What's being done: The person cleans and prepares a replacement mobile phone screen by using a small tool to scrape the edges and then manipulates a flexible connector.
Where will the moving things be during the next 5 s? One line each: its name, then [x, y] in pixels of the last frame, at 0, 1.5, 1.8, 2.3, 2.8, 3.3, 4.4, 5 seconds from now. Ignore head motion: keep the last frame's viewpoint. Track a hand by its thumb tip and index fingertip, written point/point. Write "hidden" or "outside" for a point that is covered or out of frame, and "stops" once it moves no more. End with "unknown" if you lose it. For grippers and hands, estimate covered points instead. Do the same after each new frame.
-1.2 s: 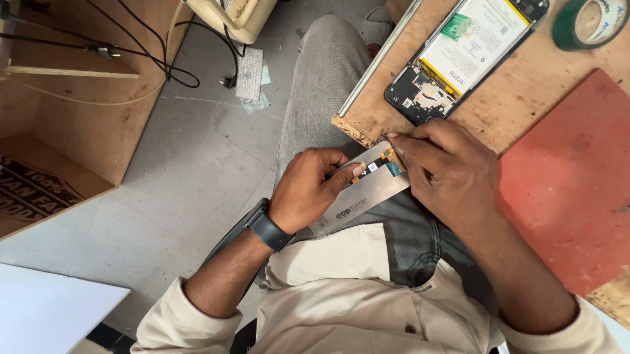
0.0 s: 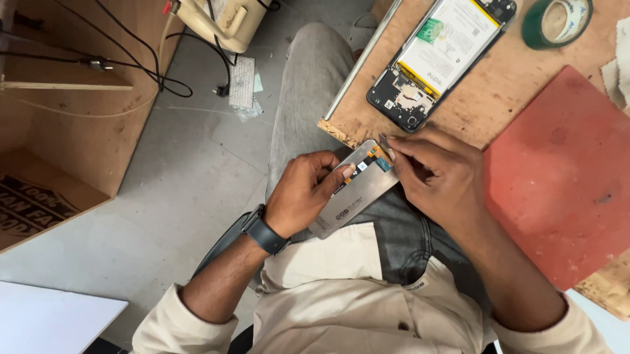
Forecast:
silver-backed replacement phone screen with flex connector: [354, 190] [354, 192] [353, 192] [351, 192] [354, 191] [351, 192] [349, 188] [384, 205]
small metal scalpel blade: [385, 143] [378, 140] [377, 140] [389, 153] [398, 154] [390, 152] [399, 174] [436, 171]
left hand: [351, 172]/[342, 184] [352, 171]/[343, 185] [354, 168]/[344, 180] [352, 170]/[342, 182] [352, 171]/[342, 183] [351, 170]/[343, 182] [346, 167]/[334, 177] [382, 190]/[366, 189]
right hand: [394, 152]/[394, 140] [388, 149]/[385, 135] [383, 152]/[381, 146] [394, 165]/[400, 167] [411, 160]/[408, 150] [398, 161]/[397, 151] [410, 178]/[409, 174] [432, 184]/[429, 186]

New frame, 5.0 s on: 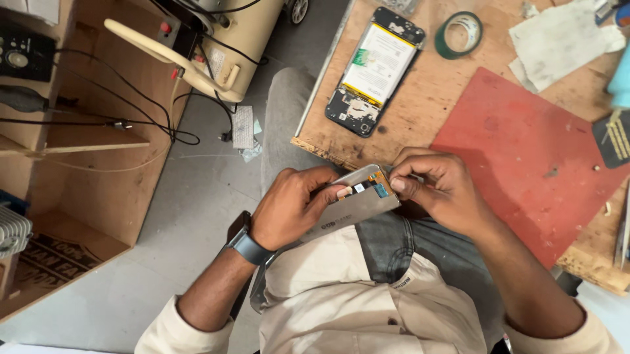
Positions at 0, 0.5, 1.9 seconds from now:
silver-backed replacement phone screen with flex connector: [350, 203] [434, 206] [549, 156]
small metal scalpel blade: [390, 169] [515, 175] outside
left hand: [346, 189]/[334, 191] [436, 194]/[422, 190] [545, 118]/[540, 107]
right hand: [394, 183]/[393, 186] [491, 194]/[485, 183] unknown

